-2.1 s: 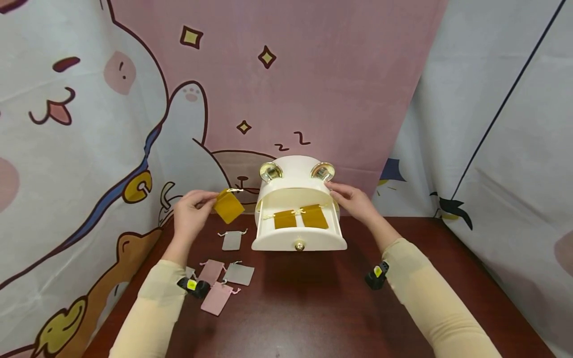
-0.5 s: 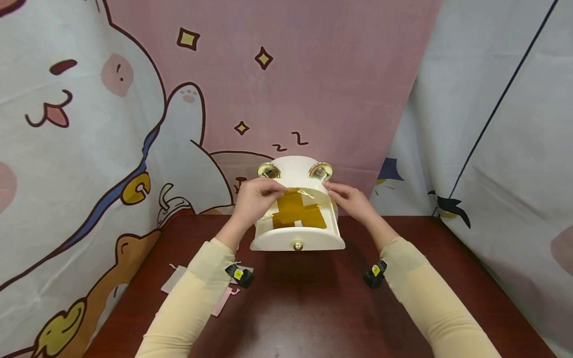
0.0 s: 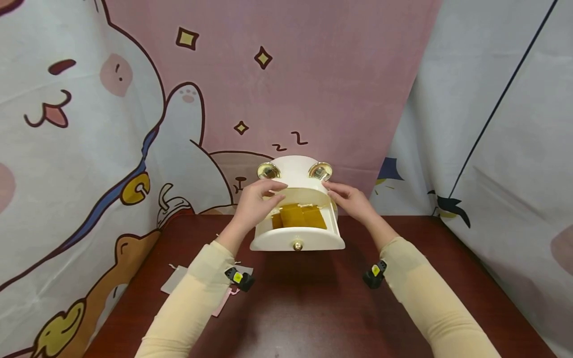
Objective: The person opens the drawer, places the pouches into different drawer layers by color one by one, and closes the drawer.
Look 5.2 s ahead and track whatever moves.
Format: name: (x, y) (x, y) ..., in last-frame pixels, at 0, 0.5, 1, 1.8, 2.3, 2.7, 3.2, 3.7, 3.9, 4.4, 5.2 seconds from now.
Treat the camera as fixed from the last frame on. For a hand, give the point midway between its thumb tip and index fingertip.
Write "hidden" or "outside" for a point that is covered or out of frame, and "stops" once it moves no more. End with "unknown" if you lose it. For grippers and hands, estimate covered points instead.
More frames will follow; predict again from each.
cream arched drawer with gold knob: (297, 229) (297, 229) (297, 229) (297, 229) (297, 229) (298, 229) (298, 227) (296, 215) (296, 209) (296, 204) (296, 201)
left hand: (292, 191) (282, 201) (283, 219) (299, 249) (304, 252) (305, 252) (305, 248) (302, 232) (302, 224) (302, 212) (301, 206)

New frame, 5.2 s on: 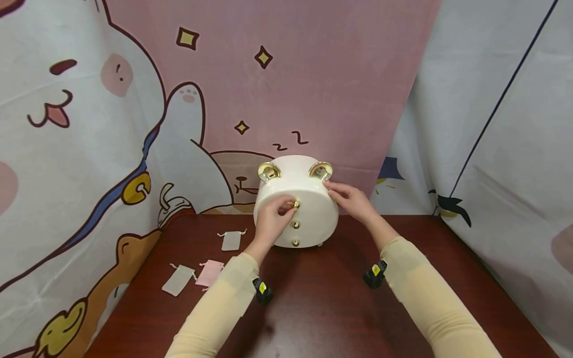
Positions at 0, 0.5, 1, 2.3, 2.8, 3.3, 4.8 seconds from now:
cream rectangular drawer with gold knob: (296, 224) (296, 224) (296, 224) (296, 224) (296, 224) (296, 226) (298, 240)
left hand: (302, 205) (298, 210) (293, 220) (304, 228) (306, 227) (306, 229) (307, 258)

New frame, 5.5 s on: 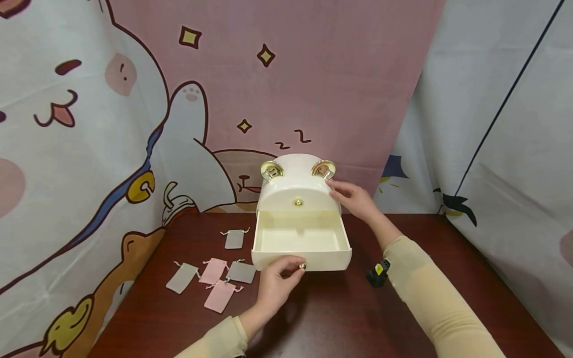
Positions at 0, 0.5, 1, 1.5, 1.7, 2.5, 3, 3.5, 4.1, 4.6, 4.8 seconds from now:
left hand: (311, 267) (310, 272) (306, 274) (281, 281) (267, 281) (237, 271) (231, 280) (229, 285) (225, 287) (224, 282) (224, 278)

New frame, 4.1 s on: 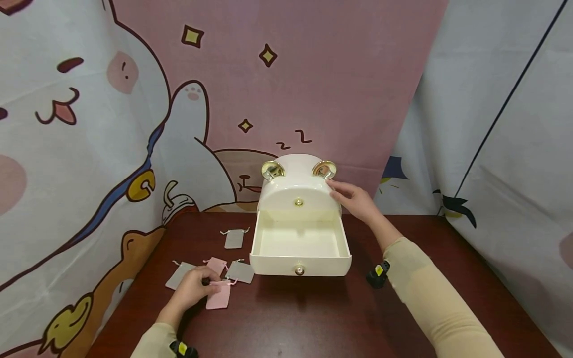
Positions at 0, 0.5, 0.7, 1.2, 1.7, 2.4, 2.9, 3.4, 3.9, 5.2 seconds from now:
pink drawstring pouch: (218, 295) (219, 292) (219, 289) (221, 272) (229, 248) (279, 231) (311, 227) (316, 232) (314, 243) (314, 243)
left hand: (225, 287) (224, 281) (224, 278) (225, 259) (230, 235) (282, 215) (316, 212) (323, 212) (320, 218) (261, 220)

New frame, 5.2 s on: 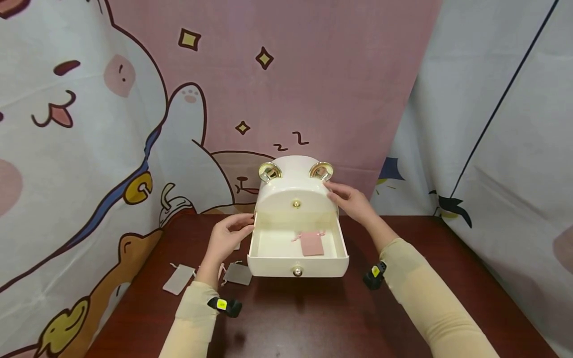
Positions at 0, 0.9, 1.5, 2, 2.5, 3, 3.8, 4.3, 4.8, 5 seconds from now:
pink drawstring pouch: (220, 271) (220, 271) (220, 271) (220, 271) (211, 276) (211, 276) (211, 273) (211, 259) (214, 240) (218, 234)
left hand: (258, 222) (230, 242) (224, 257) (221, 263) (222, 265) (222, 266) (218, 261) (215, 247) (217, 226) (222, 220)

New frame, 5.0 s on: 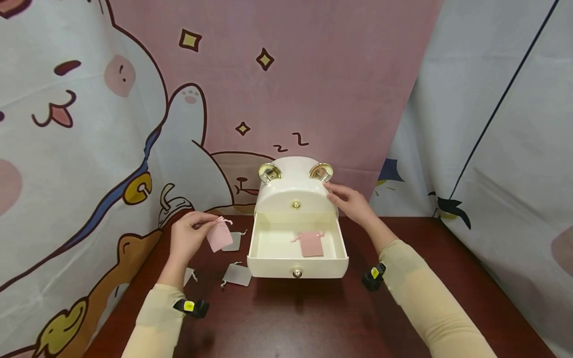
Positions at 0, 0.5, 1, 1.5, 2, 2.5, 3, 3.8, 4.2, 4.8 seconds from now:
pink drawstring pouch: (218, 235) (238, 226) (260, 227) (272, 237) (278, 247) stops
left hand: (222, 220) (243, 211) (267, 211) (283, 221) (288, 222) (288, 228) (291, 245) (305, 279) stops

